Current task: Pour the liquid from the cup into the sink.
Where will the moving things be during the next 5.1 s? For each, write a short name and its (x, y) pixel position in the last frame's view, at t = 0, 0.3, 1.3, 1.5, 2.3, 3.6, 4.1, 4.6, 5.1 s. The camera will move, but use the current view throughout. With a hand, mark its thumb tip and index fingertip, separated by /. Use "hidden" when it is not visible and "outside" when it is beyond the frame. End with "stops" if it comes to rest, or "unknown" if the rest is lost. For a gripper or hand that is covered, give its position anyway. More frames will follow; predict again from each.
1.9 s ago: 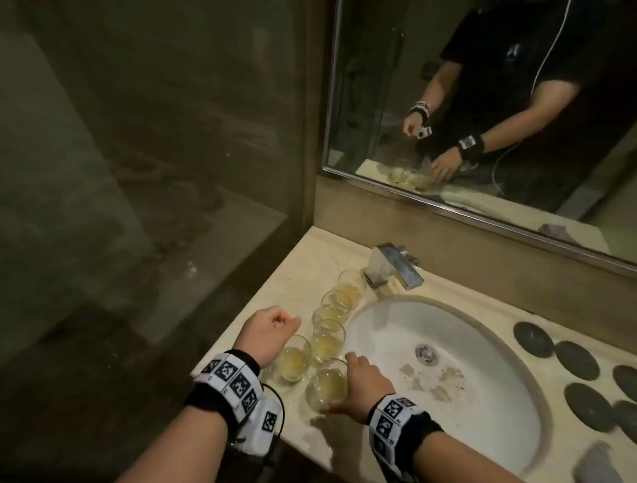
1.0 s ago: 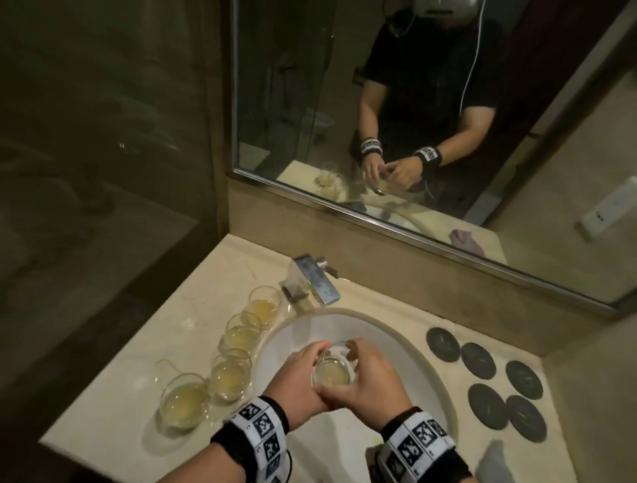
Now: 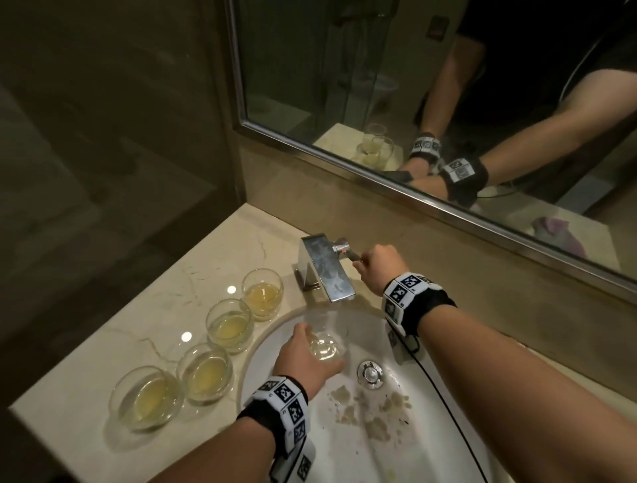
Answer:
clear glass cup: (324, 342) (330, 336) (337, 345) (334, 347) (338, 334) (347, 335) (380, 338) (387, 339) (359, 369)
left hand: (348, 357)/(313, 325) (352, 358)/(319, 329) (350, 350)/(323, 320) (349, 344)/(322, 328) (348, 346)/(324, 327) (355, 334)/(328, 318) (376, 369)/(365, 363) (400, 377)/(392, 364) (382, 398)/(358, 333)
right hand: (358, 261)/(368, 271) (359, 256)/(369, 272) (351, 331)/(337, 338) (348, 335)/(336, 340) (353, 330)/(335, 340) (367, 318)/(356, 338) (373, 338)/(390, 310) (387, 353)/(399, 308) (364, 407)/(374, 361)

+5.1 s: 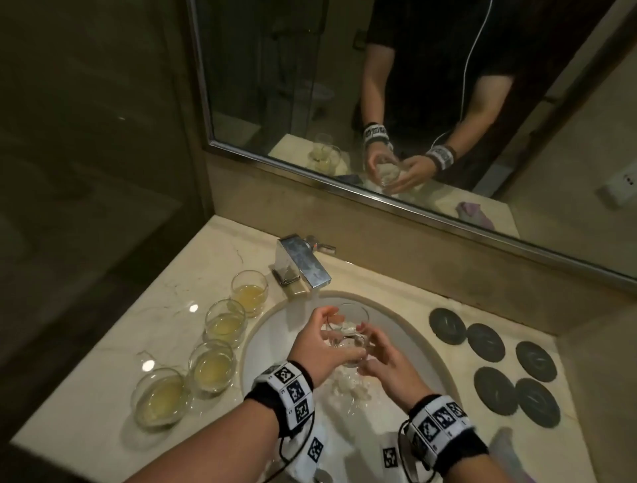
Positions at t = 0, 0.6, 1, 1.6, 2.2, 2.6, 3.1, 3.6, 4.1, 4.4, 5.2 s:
clear glass cup: (346, 331) (356, 286) (346, 266) (336, 259) stops
clear glass cup: (212, 367) (212, 367) (212, 367) (212, 367) (212, 368) (215, 368) (313, 328) (316, 324) (325, 329) (325, 318) (325, 317)
left hand: (365, 350)/(339, 307) (319, 357)/(298, 343) (296, 368)/(278, 360) (277, 378)/(264, 376) (230, 436)/(232, 426) (236, 430)/(232, 431) (262, 405)/(259, 403) (290, 365)/(286, 369) (327, 322)/(302, 308) (335, 312)/(316, 306) (337, 323)/(318, 305)
right hand: (353, 361)/(354, 327) (338, 298)/(367, 273) (328, 271)/(356, 256) (333, 293)/(346, 284) (199, 402)/(226, 340) (198, 397)/(226, 340) (296, 344)/(319, 312) (305, 329)/(322, 311) (333, 311)/(317, 324) (335, 308)/(317, 320) (343, 302)/(321, 323)

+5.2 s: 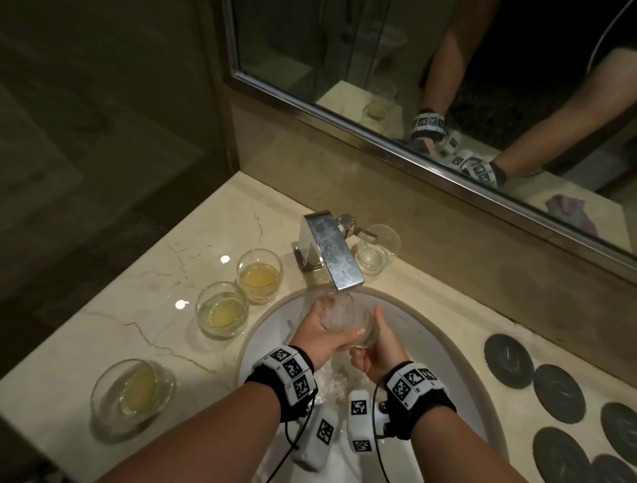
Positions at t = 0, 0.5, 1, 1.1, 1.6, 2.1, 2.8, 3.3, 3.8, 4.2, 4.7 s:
clear glass cup: (349, 320) (349, 315) (348, 320) (347, 319) (349, 317) (351, 320) (387, 326) (366, 345) (384, 346) (410, 275) (411, 265)
left hand: (362, 334)/(343, 304) (363, 322)/(334, 302) (362, 331)/(336, 301) (363, 331)/(336, 303) (362, 334)/(339, 301) (355, 325)/(321, 295) (348, 319)/(347, 338) (374, 356)/(360, 333) (396, 387)/(367, 318) (348, 384)/(331, 366) (319, 390)/(307, 377)
right hand: (374, 305)/(342, 324) (367, 303)/(349, 315) (377, 303)/(347, 319) (365, 305)/(343, 315) (374, 302)/(345, 322) (360, 307)/(371, 302) (374, 340)/(386, 298) (385, 354)/(371, 350) (364, 366)/(390, 313) (386, 286)/(423, 259) (388, 271)/(433, 259)

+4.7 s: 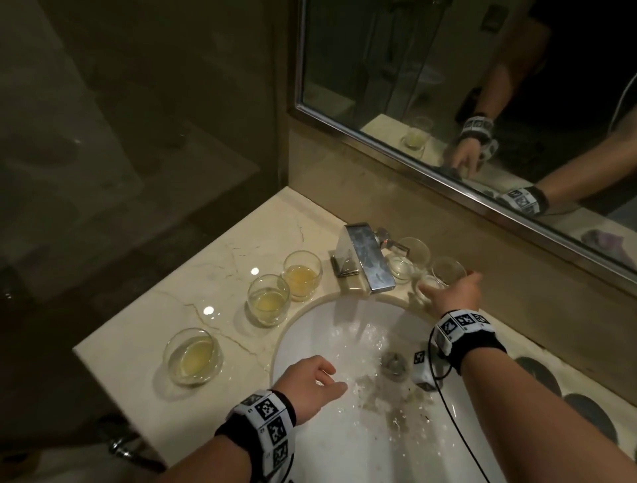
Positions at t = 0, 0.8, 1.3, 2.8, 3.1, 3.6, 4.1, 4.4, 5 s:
clear glass cup: (193, 357) (193, 355) (314, 344) (378, 329) (379, 330) (379, 322) (379, 328) (382, 331) (435, 331)
left hand: (347, 380)/(336, 370) (210, 378)/(189, 320) (331, 369)/(305, 313) (386, 327)/(365, 307) (386, 332)/(368, 307) (388, 322)/(369, 304) (387, 326)/(370, 307) (375, 316)/(349, 311) (369, 325)/(365, 345)
right hand: (416, 284)/(460, 277) (327, 364)/(336, 371) (312, 381)/(329, 333) (397, 320)/(370, 326) (398, 321)/(369, 329) (400, 318)/(381, 322) (397, 321)/(375, 329) (398, 315)/(403, 321) (410, 339)/(423, 299)

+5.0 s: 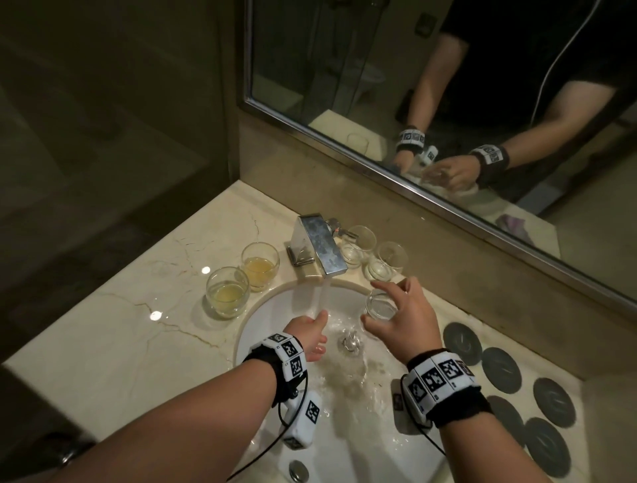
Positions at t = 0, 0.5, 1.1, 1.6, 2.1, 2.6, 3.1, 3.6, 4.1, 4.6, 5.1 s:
clear glass cup: (382, 305) (367, 323) (362, 333) (419, 293) (414, 279) stops
clear glass cup: (227, 292) (227, 292) (227, 292) (227, 292) (227, 292) (228, 287) (297, 321) (327, 307) (335, 305) stops
left hand: (325, 307)/(323, 326) (351, 347)/(340, 327) (368, 360)/(361, 314) (333, 360)/(323, 357) (280, 343)/(270, 349) (251, 301)/(209, 265) (316, 323)/(289, 295) (344, 299)/(318, 290) (345, 304)/(326, 287) (342, 308)/(329, 290) (340, 304)/(325, 291)
right hand: (362, 315)/(372, 279) (381, 312)/(380, 309) (349, 343)/(371, 314) (405, 291)/(435, 278) (400, 279)/(439, 280) (367, 329)/(375, 338) (333, 334)/(329, 340) (340, 310)/(333, 311) (347, 305)/(329, 307) (362, 305)/(333, 309) (352, 304)/(334, 309)

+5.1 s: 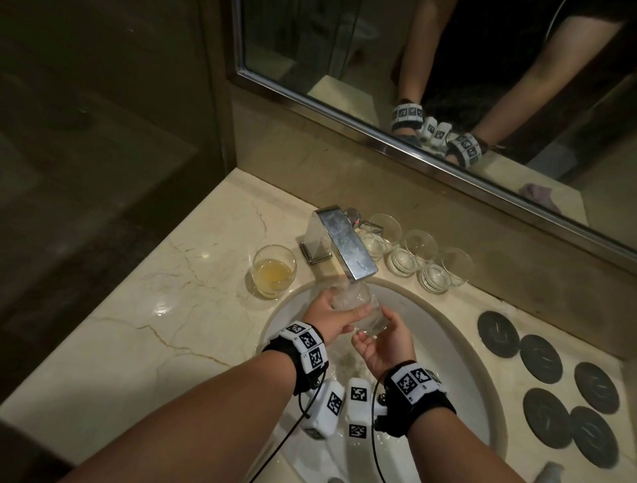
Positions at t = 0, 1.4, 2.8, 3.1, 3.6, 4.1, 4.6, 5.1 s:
clear glass cup: (360, 309) (362, 312) (428, 332) (394, 360) (412, 347) (494, 305) (483, 292) (489, 293)
left hand: (368, 307)/(346, 291) (365, 309)/(344, 292) (369, 312)/(387, 348) (400, 356)/(381, 329) (432, 377)/(407, 319) (371, 358)/(343, 328) (318, 345)/(294, 327) (289, 298)/(227, 257)
right hand: (379, 304)/(359, 310) (385, 299)/(383, 305) (408, 332)/(440, 312) (412, 352)/(384, 365) (393, 384)/(423, 317) (467, 307)/(510, 299) (462, 291)/(501, 285) (487, 319)/(528, 314)

